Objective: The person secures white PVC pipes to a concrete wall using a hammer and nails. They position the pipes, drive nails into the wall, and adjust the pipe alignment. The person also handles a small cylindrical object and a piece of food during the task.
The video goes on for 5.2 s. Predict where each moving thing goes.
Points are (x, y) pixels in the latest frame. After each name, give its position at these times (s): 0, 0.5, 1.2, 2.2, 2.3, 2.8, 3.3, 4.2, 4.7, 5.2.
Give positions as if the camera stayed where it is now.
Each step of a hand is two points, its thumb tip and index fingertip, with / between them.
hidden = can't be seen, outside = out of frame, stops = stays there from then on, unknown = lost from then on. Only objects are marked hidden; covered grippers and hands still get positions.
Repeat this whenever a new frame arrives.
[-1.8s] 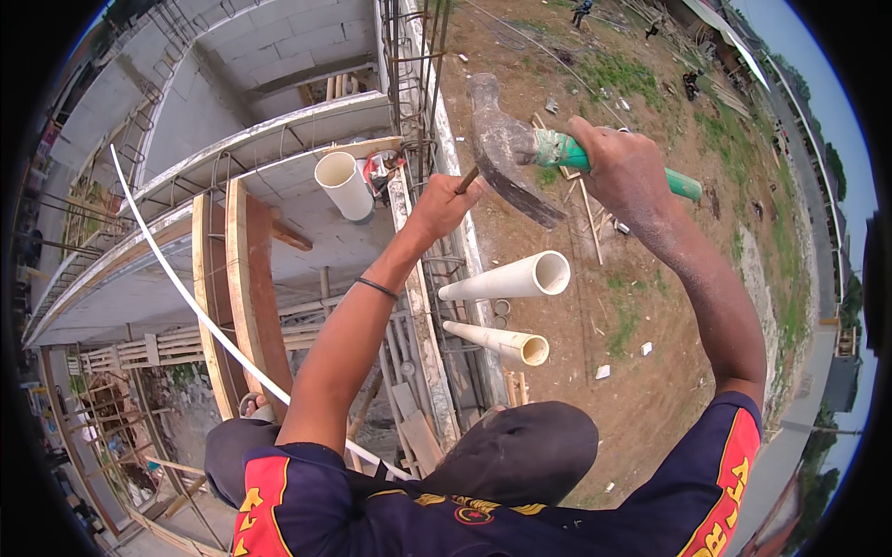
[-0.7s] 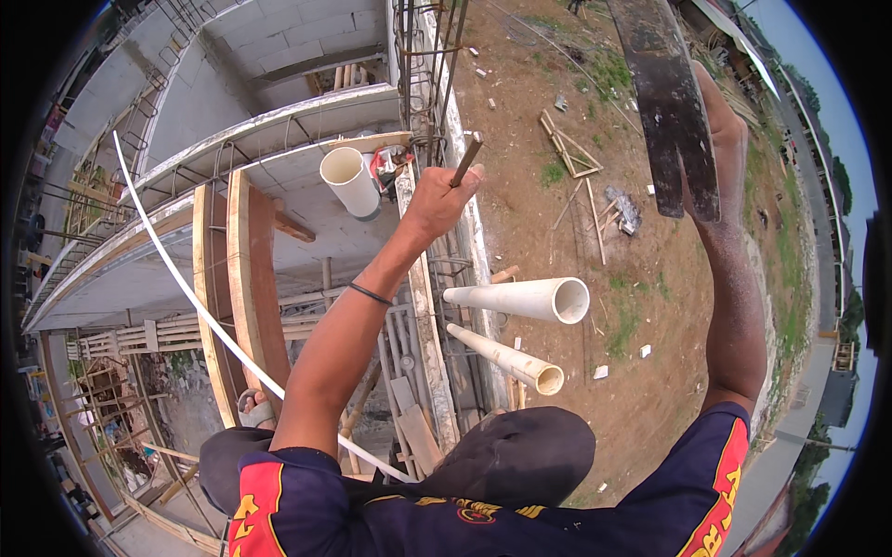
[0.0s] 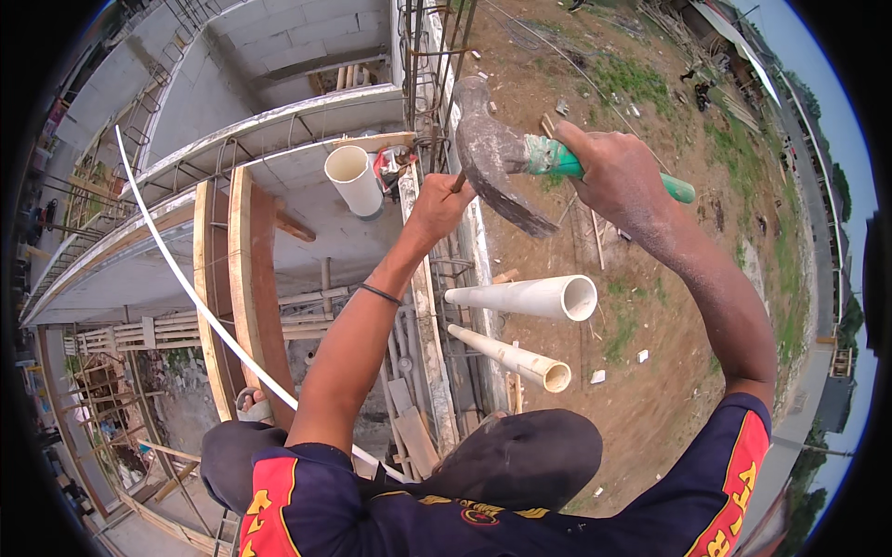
claw hammer with green handle: (552, 156) (555, 140) (534, 186) hidden hidden (544, 389) (578, 411) (538, 427) (460, 401) (400, 378)
long rusty steel rod: (454, 189) (450, 194) (456, 218) (462, 187) (463, 225) (384, 90) (217, 160) (228, 176) (156, 121) (258, 144)
left hand: (477, 182)/(458, 203) (471, 186)/(449, 207) (478, 214)/(455, 225) (495, 182)/(466, 206) (490, 216)/(463, 230) outside (84, 120)/(115, 141) (165, 87)/(159, 132) unknown
right hand: (571, 156)/(566, 124) (581, 138)/(571, 116) (553, 197)/(555, 181) (526, 387)/(534, 383) (524, 386)/(531, 384) (530, 397)/(536, 403) (562, 422)/(574, 424) (533, 440)/(546, 428) (460, 419)/(476, 404) (391, 395)/(405, 375)

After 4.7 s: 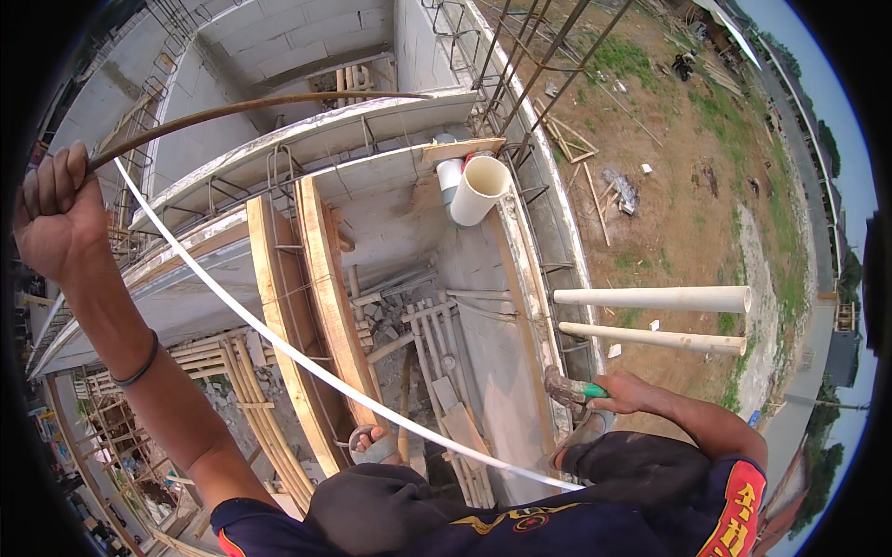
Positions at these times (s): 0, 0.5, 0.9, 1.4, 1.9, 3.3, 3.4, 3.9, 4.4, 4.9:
claw hammer with green handle: (588, 391) (539, 381) (482, 342) (450, 296) (486, 264) (487, 267) (467, 258) (429, 353) (449, 362) (438, 273)
long rusty steel rod: (230, 109) (320, 152) (311, 167) (332, 160) stops
right hand: (593, 407)/(600, 392) (537, 399)/(541, 378) (495, 372)/(505, 357) (451, 318)/(462, 313) (482, 282)/(492, 285) (483, 285)/(492, 288) (462, 279)/(471, 284) (428, 373)/(437, 375) (441, 378)/(451, 381) (437, 292)/(447, 290)

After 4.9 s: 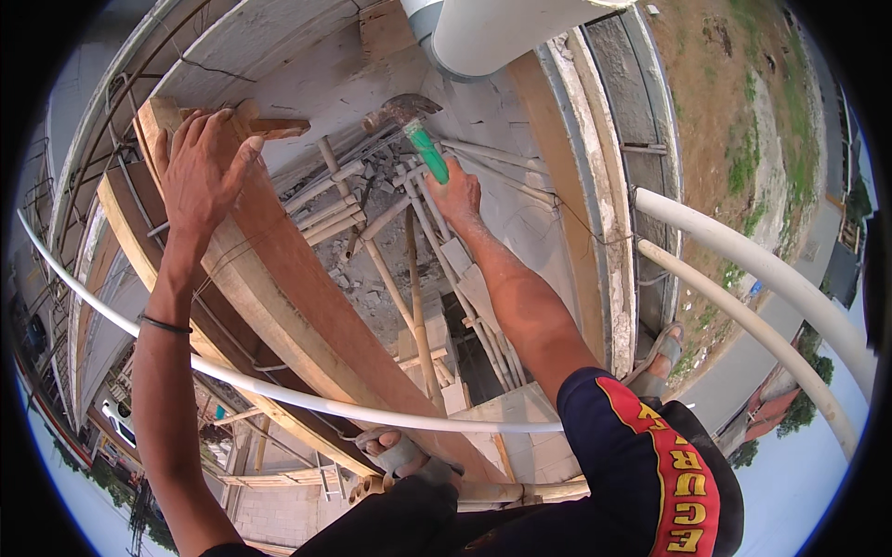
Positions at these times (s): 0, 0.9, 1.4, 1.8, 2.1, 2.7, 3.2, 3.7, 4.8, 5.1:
claw hammer with green handle: (424, 146) (499, 126) (504, 126) (504, 128) (454, 121) (492, 128) (478, 133) (469, 123) (433, 140) (485, 117)
left hand: (257, 144)/(224, 115) (267, 155)/(226, 132) (272, 149)/(227, 130) (271, 150)/(229, 131) (270, 151)/(229, 133) (272, 155)/(228, 139) (279, 155)/(230, 136) (280, 155)/(233, 136) (284, 133)/(242, 138) (289, 135)/(246, 139)
right hand: (428, 176)/(442, 169) (492, 144)/(501, 147) (495, 146)/(505, 148) (498, 147)/(508, 148) (472, 131)/(483, 133) (491, 150)/(500, 154) (476, 156)/(486, 160) (466, 144)/(480, 150) (454, 143)/(473, 142) (498, 143)/(515, 151)

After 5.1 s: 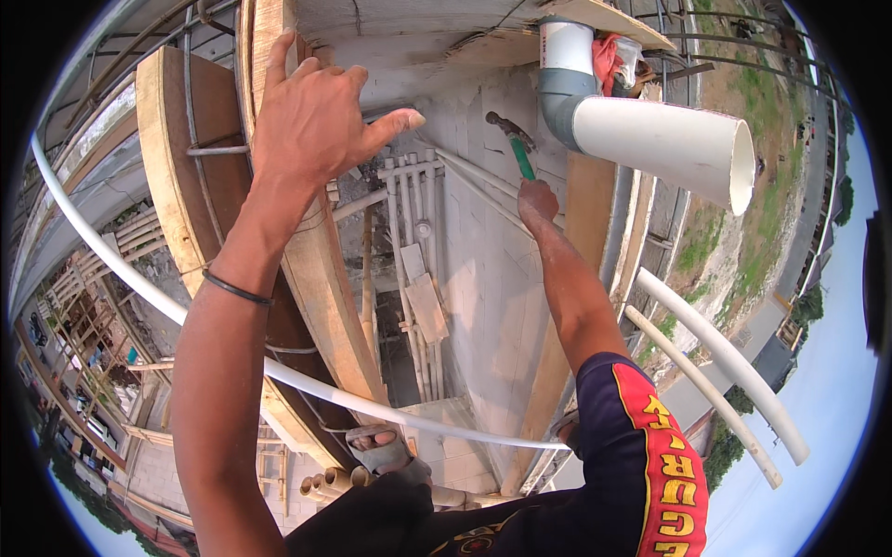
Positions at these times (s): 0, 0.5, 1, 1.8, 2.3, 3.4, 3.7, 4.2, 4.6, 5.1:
claw hammer with green handle: (521, 155) (478, 149) (490, 166) (530, 166) (495, 155) (509, 174) (503, 155) (497, 148) (496, 160) (480, 139)
left hand: (418, 118)/(348, 93) (412, 117)/(345, 87) (401, 124)/(343, 93) (378, 112)/(328, 89) (341, 110)/(309, 96) (315, 106)/(284, 103) (322, 94)/(295, 85) (322, 100)/(290, 91) (317, 108)/(289, 100) (310, 102)/(286, 96)
right hand: (525, 182)/(534, 193) (486, 181)/(502, 177) (486, 190)/(483, 197) (529, 162)/(527, 164) (520, 143)/(515, 145) (506, 159)/(503, 164) (527, 138)/(526, 145) (520, 135)/(520, 137) (510, 141)/(508, 143) (505, 127)/(504, 131)

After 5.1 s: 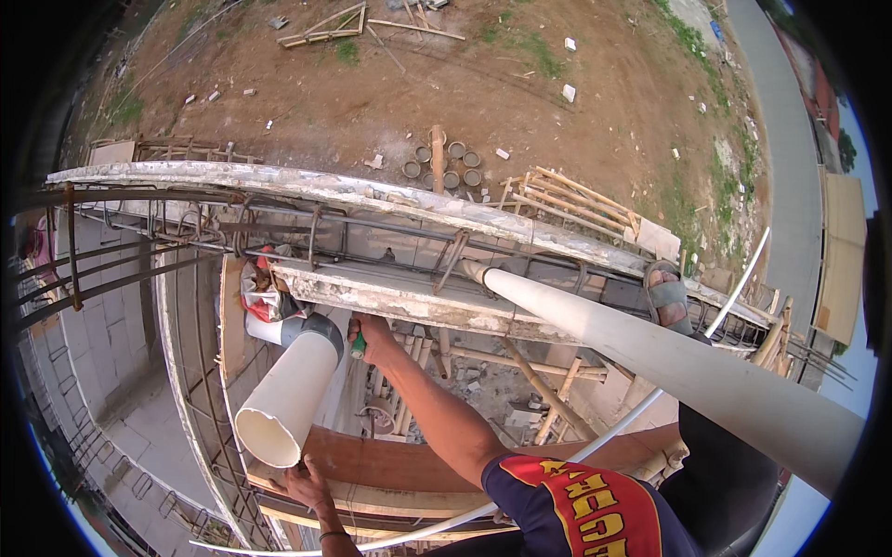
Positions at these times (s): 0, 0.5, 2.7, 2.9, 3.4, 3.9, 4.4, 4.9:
claw hammer with green handle: (358, 338) (357, 336) (366, 346) (371, 346) (375, 344) (379, 341) (371, 328) (394, 333)
right hand: (354, 309)/(356, 314) (352, 308)/(352, 313) (362, 322)/(360, 325) (363, 321)/(363, 324) (372, 281)/(371, 288) (369, 324)/(368, 327) (363, 294)/(367, 300) (381, 307)/(382, 312)

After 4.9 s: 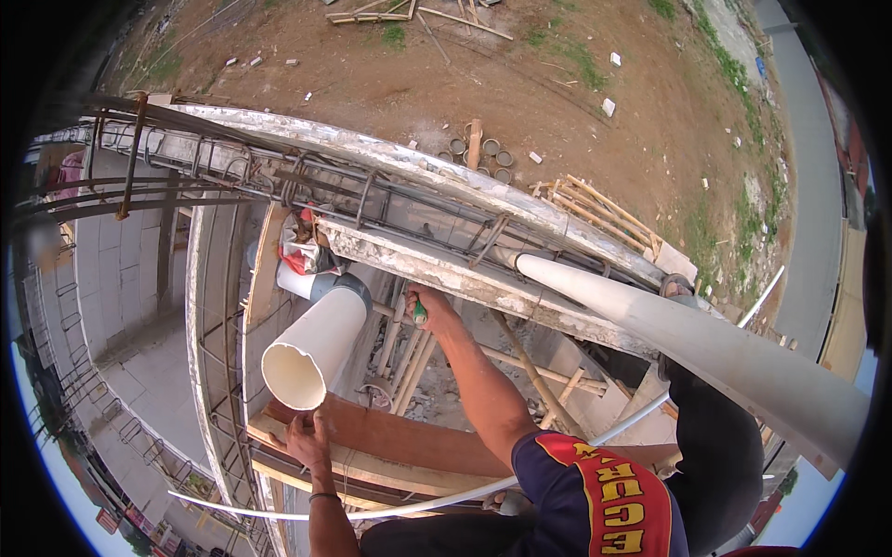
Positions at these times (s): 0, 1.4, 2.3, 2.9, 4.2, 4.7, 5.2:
claw hammer with green handle: (418, 308) (219, 301) (231, 318) stops
long thin white PVC pipe: (411, 508) (411, 508) (411, 508) (355, 516) hidden hidden hidden
left hand: (317, 413)/(308, 416) (319, 406)/(312, 402) (290, 443)/(282, 440) (374, 491)/(375, 487) unknown
right hand: (408, 283)/(408, 287) (249, 311)/(256, 291) (353, 429)/(337, 408) (540, 459)/(542, 443) unknown

